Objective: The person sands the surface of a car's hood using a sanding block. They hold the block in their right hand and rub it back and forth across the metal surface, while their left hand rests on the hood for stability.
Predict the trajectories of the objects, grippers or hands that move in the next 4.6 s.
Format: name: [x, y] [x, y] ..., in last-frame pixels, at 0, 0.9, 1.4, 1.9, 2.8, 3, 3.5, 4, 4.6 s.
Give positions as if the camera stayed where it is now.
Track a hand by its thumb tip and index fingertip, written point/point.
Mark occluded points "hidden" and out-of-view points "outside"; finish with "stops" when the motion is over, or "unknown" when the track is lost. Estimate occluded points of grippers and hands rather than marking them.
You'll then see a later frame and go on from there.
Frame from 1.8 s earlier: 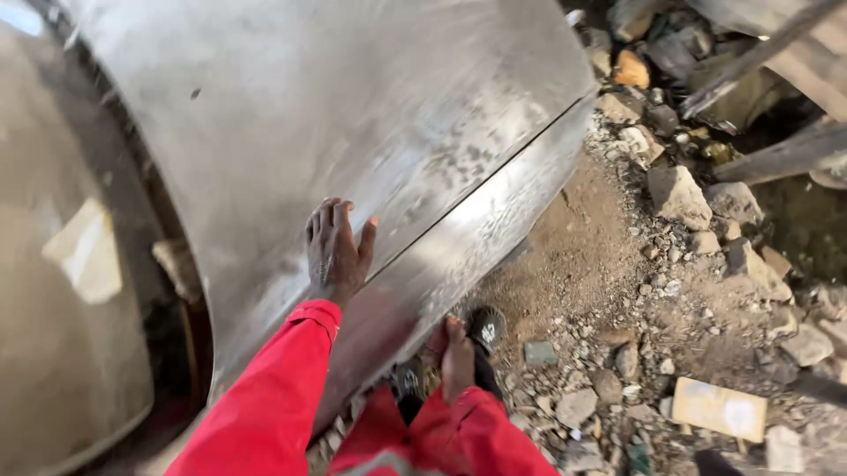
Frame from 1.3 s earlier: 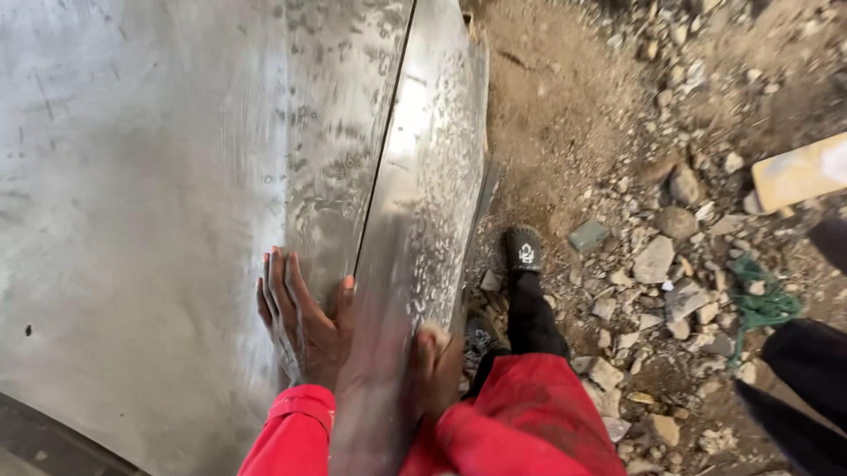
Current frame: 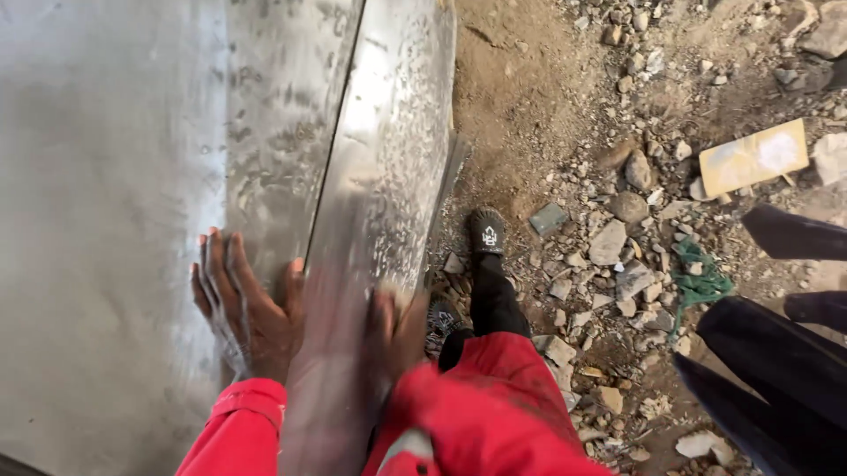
small sanding block: [397, 301] [396, 312] [429, 108] [383, 344] [397, 318] [386, 298] [409, 113] [389, 260] [408, 184]
left hand: [303, 262]/[238, 237] [294, 262]/[233, 233] [291, 257]/[232, 230] [286, 261]/[231, 236] [290, 262]/[234, 234] [288, 263]/[232, 236] [292, 264]/[234, 238] [285, 264]/[227, 240] [285, 265]/[227, 239]
right hand: [380, 294]/[415, 279] [388, 314]/[400, 307] [418, 95]/[439, 121] [373, 349]/[391, 347] [386, 322]/[404, 328] [373, 300]/[392, 305] [394, 98]/[416, 114] [376, 254]/[374, 271] [398, 170]/[441, 140]

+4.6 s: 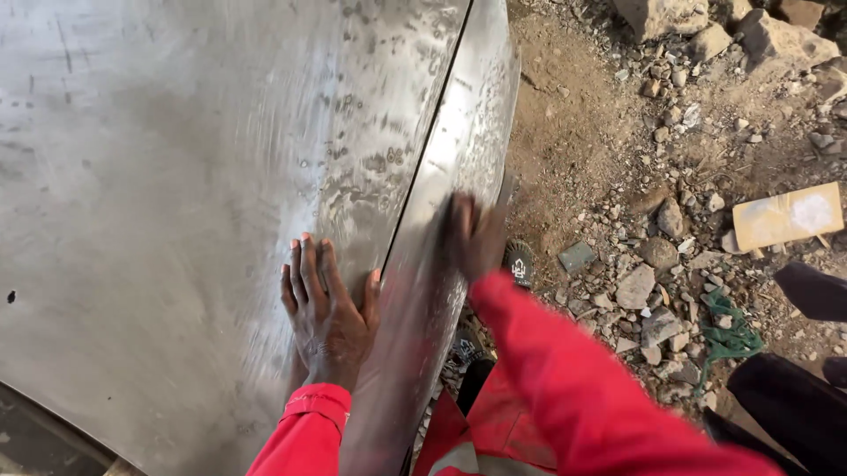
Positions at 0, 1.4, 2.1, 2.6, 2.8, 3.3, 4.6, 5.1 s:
small sanding block: [476, 210] [441, 284] [473, 199] [479, 168] [512, 75] [419, 265] [475, 34] [423, 195]
left hand: [373, 272]/[326, 242] [373, 272]/[326, 240] [376, 273]/[328, 242] [373, 270]/[330, 240] [373, 273]/[334, 242] [358, 274]/[327, 243] stops
right hand: [471, 197]/[512, 174] [426, 281]/[449, 297] [465, 187]/[521, 175] [466, 150]/[485, 171] [500, 65]/[518, 79] [404, 264]/[432, 280] [459, 31]/[489, 34] [407, 200]/[441, 202]

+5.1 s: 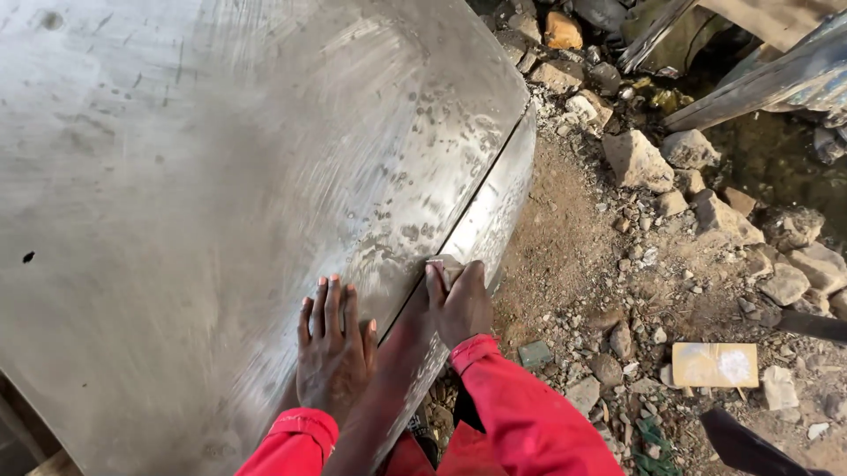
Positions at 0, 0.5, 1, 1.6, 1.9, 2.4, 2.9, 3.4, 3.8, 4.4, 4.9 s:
small sanding block: [445, 268] [525, 143] [444, 313] [464, 297] [376, 414] [514, 220] [381, 447] [516, 232] [405, 414] [509, 238] [383, 453]
left hand: [372, 323]/[352, 286] [375, 325]/[354, 290] [375, 321]/[355, 290] [382, 324]/[362, 294] stops
right hand: [430, 269]/[458, 278] [511, 141]/[524, 147] [440, 306]/[437, 330] [454, 283]/[466, 299] [352, 411]/[407, 413] [509, 212]/[519, 229] [368, 448]/[386, 464] [512, 222]/[520, 241] [390, 414]/[415, 412] [497, 227]/[514, 243] [370, 453]/[391, 460]

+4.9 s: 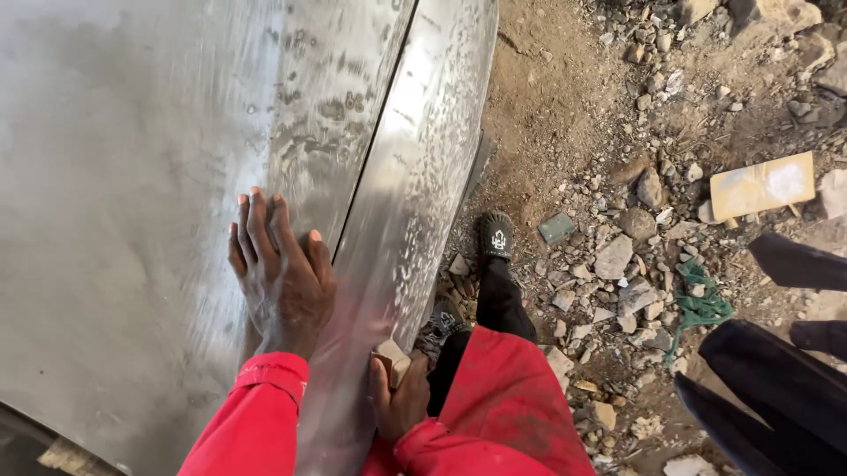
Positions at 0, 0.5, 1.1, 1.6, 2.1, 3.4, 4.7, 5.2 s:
small sanding block: [392, 358] [481, 84] [404, 312] [479, 51] [402, 280] [397, 300] [553, 236] [546, 274]
left hand: [310, 234]/[278, 198] [320, 234]/[287, 201] [331, 236]/[292, 204] [332, 238]/[292, 207] [327, 236]/[288, 203] [328, 234]/[295, 202] [320, 245]/[276, 214] [329, 285]/[276, 259]
right hand: [376, 362]/[404, 363] [468, 71]/[485, 90] [382, 316]/[414, 316] [469, 43]/[487, 61] [384, 278]/[414, 293] [387, 299]/[405, 304] [537, 273]/[524, 239] unknown

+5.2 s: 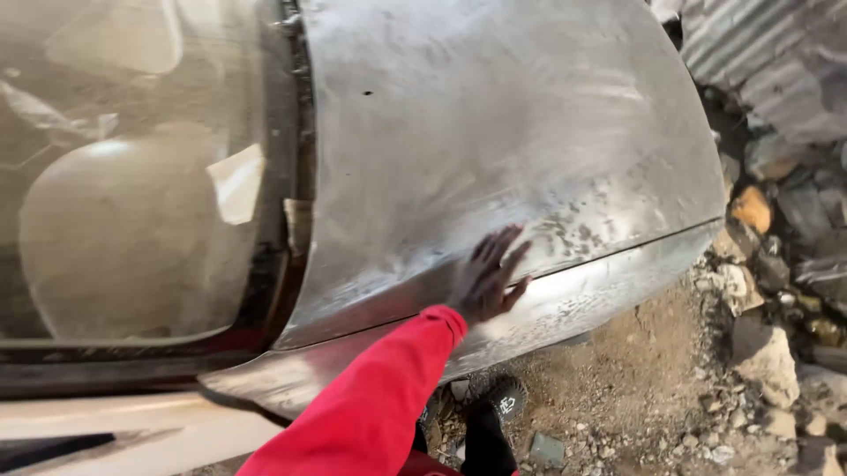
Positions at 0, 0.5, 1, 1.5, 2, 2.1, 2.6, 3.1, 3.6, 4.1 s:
small sanding block: [562, 428] [538, 445] [482, 307] hidden hidden hidden outside outside outside outside
left hand: [530, 278]/[533, 242] [304, 421]/[303, 400] [202, 468]/[203, 441] [225, 421]/[226, 394] [245, 363]/[231, 340] [249, 363]/[229, 340] [245, 355]/[251, 351] [242, 352]/[249, 351] [245, 351]/[253, 353] [248, 348]/[256, 353]

